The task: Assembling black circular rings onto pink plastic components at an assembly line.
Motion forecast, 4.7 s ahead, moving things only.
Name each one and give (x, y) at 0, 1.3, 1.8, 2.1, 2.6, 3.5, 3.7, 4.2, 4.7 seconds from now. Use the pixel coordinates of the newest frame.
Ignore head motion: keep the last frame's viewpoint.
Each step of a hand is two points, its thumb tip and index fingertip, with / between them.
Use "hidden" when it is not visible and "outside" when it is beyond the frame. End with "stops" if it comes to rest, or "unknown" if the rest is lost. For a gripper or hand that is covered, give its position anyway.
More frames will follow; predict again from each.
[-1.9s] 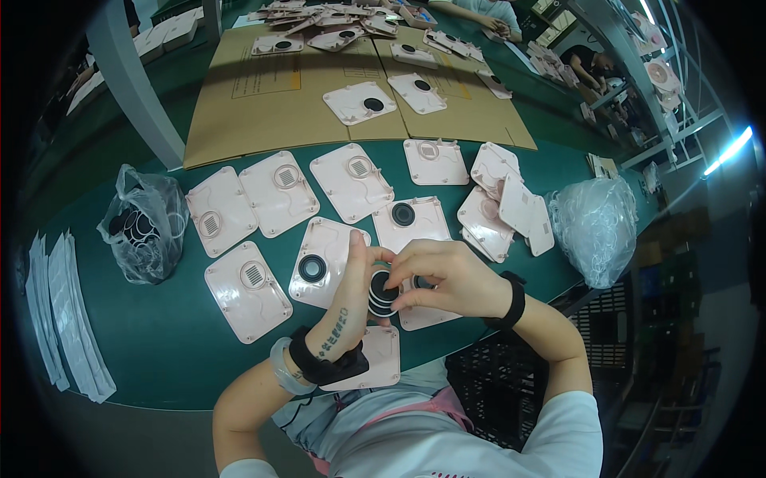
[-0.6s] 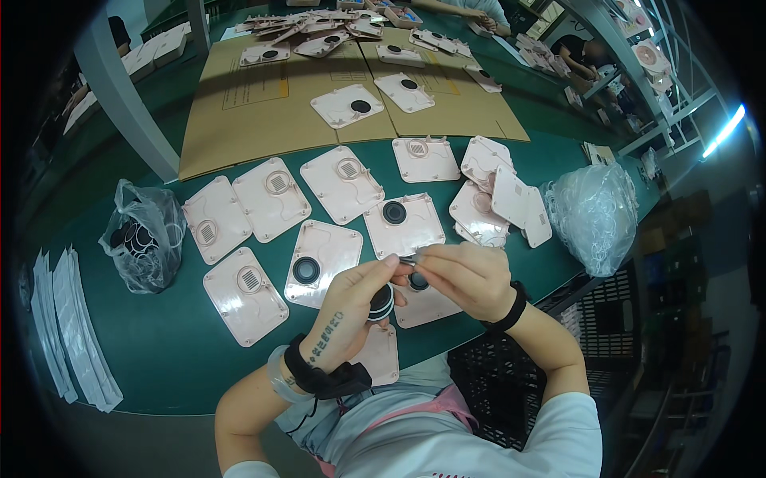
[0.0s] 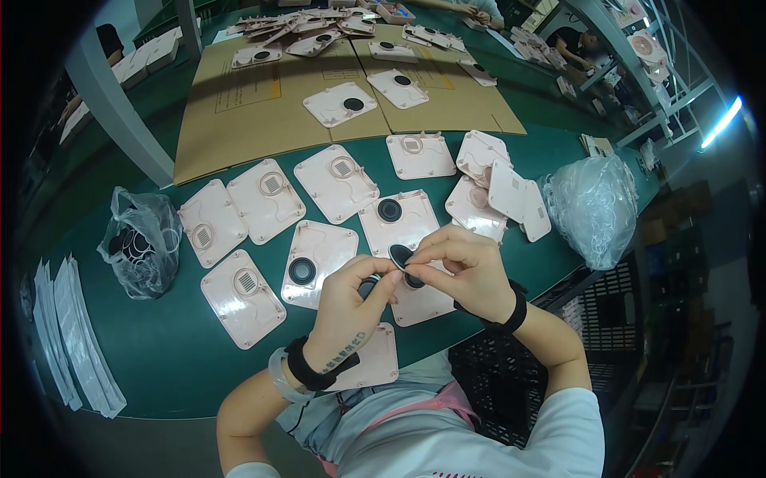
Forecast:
stack of black discs with white rims: (369, 288) (372, 293) (373, 293) (377, 292) (320, 345) hidden hidden hidden (208, 333)
black round disc: (401, 257) (397, 270) (398, 260) (410, 273) (367, 290) (263, 272) (264, 273) (259, 275) (242, 281)
left hand: (399, 274)/(399, 273) (396, 285)/(392, 281) (394, 283)/(388, 282) (400, 288)/(397, 287) (343, 333)/(350, 322) (264, 333)/(249, 305) (264, 333)/(249, 305) (265, 335)/(251, 307) (190, 293)/(217, 291)
right hand: (417, 274)/(415, 261) (410, 284)/(411, 267) (416, 273)/(419, 261) (444, 247)/(437, 239) (373, 297)/(371, 279) (257, 267)/(260, 263) (257, 269)/(259, 264) (259, 272)/(264, 257) (226, 269)/(228, 248)

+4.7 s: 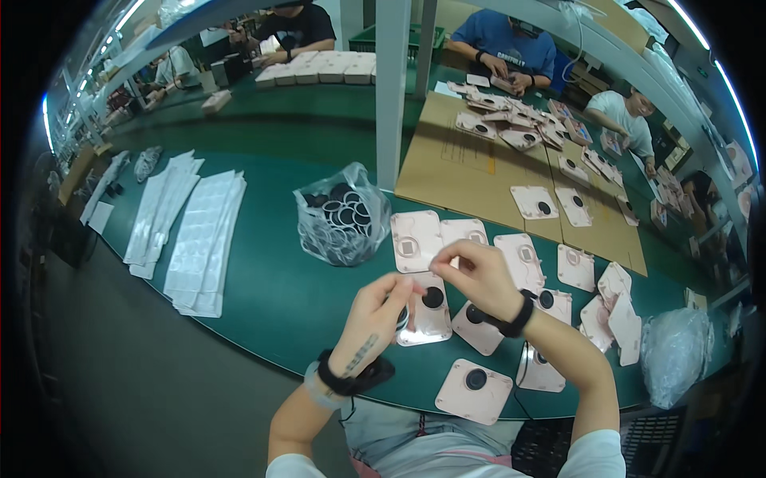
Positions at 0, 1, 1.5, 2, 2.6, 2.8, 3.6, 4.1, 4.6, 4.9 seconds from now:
stack of black discs with white rims: (402, 317) (503, 295) (491, 305) (492, 301) (498, 309) (497, 306) (503, 310) (487, 298) hidden hidden
black round disc: hidden (538, 284) (537, 285) (537, 285) (533, 287) (531, 283) (542, 301) (514, 269) (412, 239) (405, 246)
left hand: (416, 282)/(426, 292) (534, 299)/(529, 307) (521, 302)/(523, 306) (520, 300)/(520, 302) (519, 305)/(517, 302) (519, 302)/(515, 301) (523, 310)/(519, 314) (511, 286)/(515, 294) (389, 285)/(395, 266) (389, 288)/(394, 267)
right hand: (433, 281)/(440, 268) (547, 305)/(551, 294) (538, 304)/(541, 296) (534, 307)/(538, 295) (531, 307)/(537, 296) (531, 307)/(537, 294) (589, 280)/(572, 275) (530, 282)/(538, 271) (422, 238)/(422, 235) (414, 246)/(414, 245)

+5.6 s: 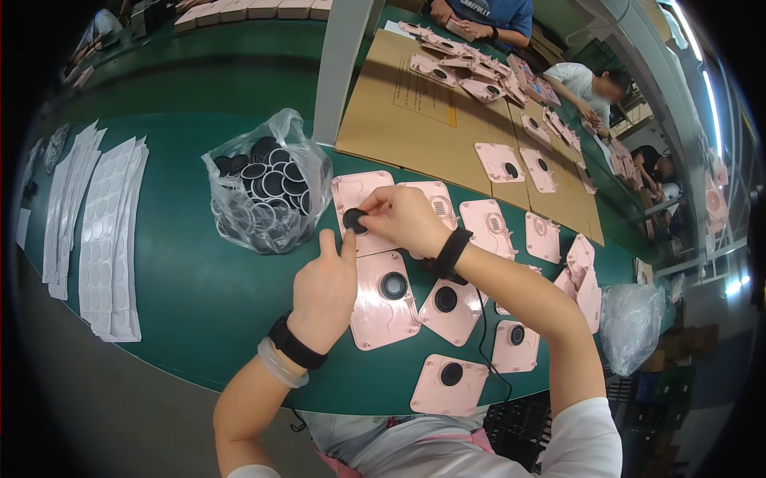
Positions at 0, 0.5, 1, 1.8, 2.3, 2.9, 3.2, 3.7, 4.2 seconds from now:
stack of black discs with white rims: hidden hidden (429, 248) (506, 316) (499, 314) (495, 317) (494, 318) (495, 322) (496, 325)
black round disc: hidden hidden hidden (538, 291) (525, 308) (522, 308) (519, 309) (519, 311) (517, 316)
left hand: (338, 271)/(346, 234) (333, 255)/(342, 222) (421, 182)/(454, 217) (520, 264)/(525, 298) (530, 314)/(519, 322) (522, 319)/(517, 320) (519, 322)/(513, 322) (514, 325)/(512, 322) (514, 326)/(514, 321)
right hand: (366, 220)/(365, 202) (389, 243)/(361, 213) (471, 235)/(468, 213) (541, 306)/(549, 294) (532, 327)/(536, 317) (531, 323)/(532, 315) (527, 326)/(529, 318) (525, 329)/(529, 316) (521, 329)/(525, 319)

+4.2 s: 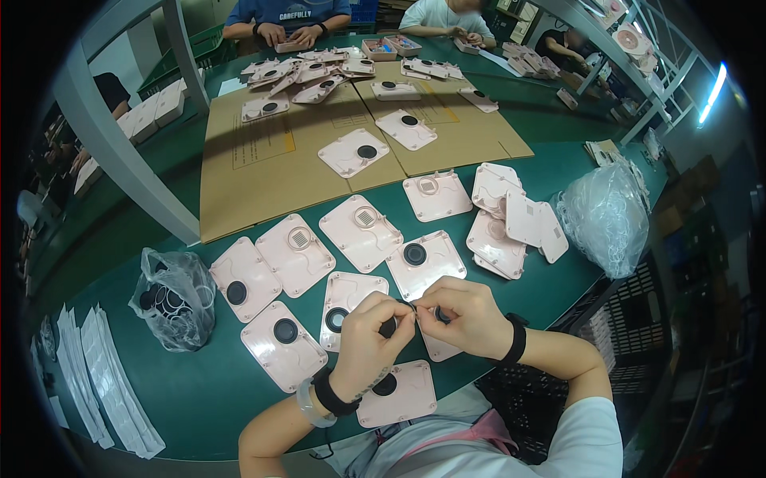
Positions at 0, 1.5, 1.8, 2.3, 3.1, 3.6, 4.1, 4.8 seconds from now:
stack of black discs with white rims: (388, 326) (388, 325) (374, 312) hidden hidden hidden hidden hidden
black round disc: (409, 306) (414, 305) (411, 292) (344, 208) (307, 232) stops
left hand: (411, 318)/(410, 312) (408, 317)/(405, 312) (399, 302)/(406, 307) (330, 291)/(331, 265) (329, 289)/(306, 265) (333, 287)/(306, 264) (317, 294)/(306, 265) (322, 275)/(305, 260)
right hand: (422, 317)/(420, 305) (439, 262)/(426, 260) (433, 308)/(427, 286) (349, 196)/(349, 192) (306, 230)/(308, 223) (307, 232)/(308, 226) (307, 229)/(299, 204) (333, 239)/(324, 235)

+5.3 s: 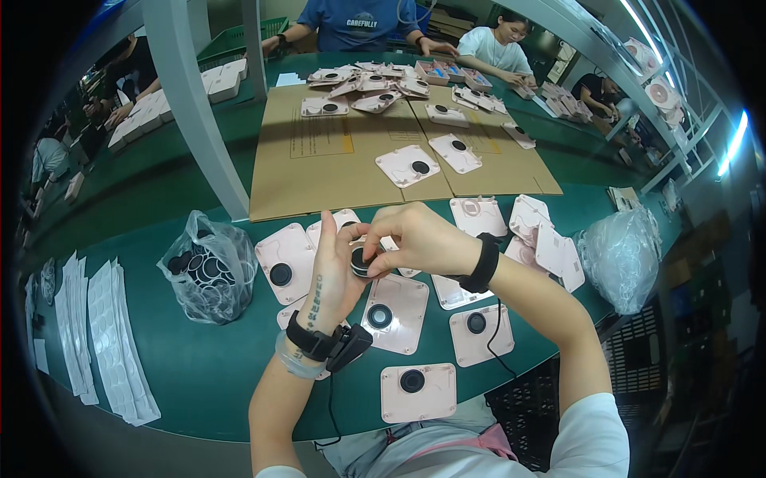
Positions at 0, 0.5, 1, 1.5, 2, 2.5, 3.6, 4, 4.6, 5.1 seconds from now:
stack of black discs with white rims: (363, 261) (378, 269) (394, 285) (395, 283) (397, 284) (399, 286) (394, 283) (398, 296) hidden hidden
black round disc: hidden (382, 258) (419, 252) (428, 265) (430, 262) (422, 262) (431, 267) (432, 267) (417, 223) (415, 226)
left hand: (321, 210)/(376, 228) (358, 218)/(393, 233) (404, 247)/(419, 259) (423, 273)/(426, 277) (423, 277)/(423, 278) (422, 278)/(421, 274) (419, 275)/(421, 279) (412, 269)/(423, 275) (406, 319)/(412, 286) (403, 329)/(409, 290)
right hand: (373, 269)/(369, 254) (390, 251)/(390, 249) (434, 252)/(437, 242) (442, 273)/(440, 265) (441, 276)/(444, 266) (439, 275)/(441, 265) (438, 263)/(435, 242) (450, 276)/(445, 254) (419, 221)/(418, 216) (418, 228)/(419, 221)

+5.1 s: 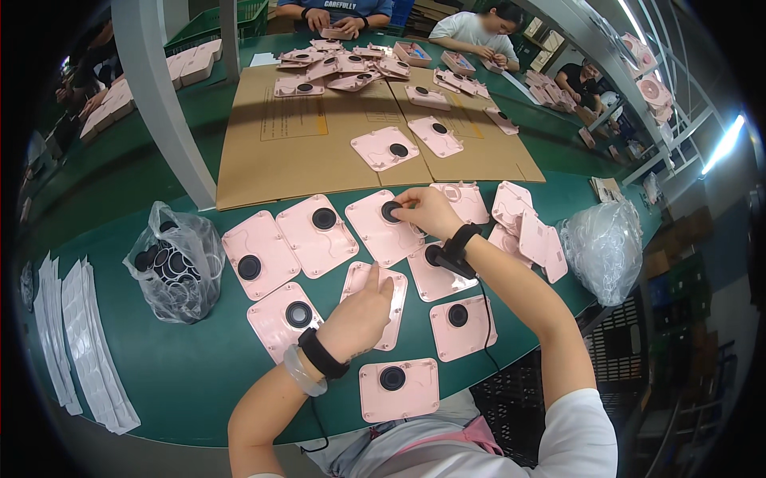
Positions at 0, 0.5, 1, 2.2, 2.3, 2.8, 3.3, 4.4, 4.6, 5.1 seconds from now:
stack of black discs with white rims: hidden hidden hidden hidden (414, 426) (448, 411) (384, 453) (344, 333) (341, 341) (270, 347)
pink plastic plate with black disc: (440, 270) (440, 270) (440, 270) (488, 253) (504, 269) (501, 344) (425, 395) (419, 305) (418, 278) hidden
pink plastic plate with black disc: (463, 327) (463, 327) (463, 327) (463, 327) (463, 327) (463, 350) (393, 386) (367, 295) (373, 289) hidden
pink plastic plate with black disc: (399, 390) (399, 390) (399, 390) (399, 390) (399, 390) (399, 390) (388, 404) (381, 333) (384, 311) hidden
pink plastic plate with black disc: (373, 301) (373, 301) (373, 301) (373, 301) (373, 301) (373, 301) (373, 301) (389, 348) (385, 326) hidden
left hand: (381, 322)/(385, 280) (380, 321)/(384, 281) (382, 317)/(391, 287) (416, 392)/(431, 369) (431, 436)/(442, 407) (471, 400)/(455, 368) (400, 432)/(406, 419) (369, 329)/(358, 307) (362, 329)/(351, 306) (287, 332)/(281, 314)
right hand: (395, 214)/(396, 206) (394, 215)/(394, 203) (425, 225)/(422, 206) (473, 256)/(482, 234) (485, 270)/(495, 249) (487, 334)/(485, 310) (423, 394)/(422, 363) (408, 296)/(397, 291) (407, 263)/(392, 261) (431, 143)/(448, 120)

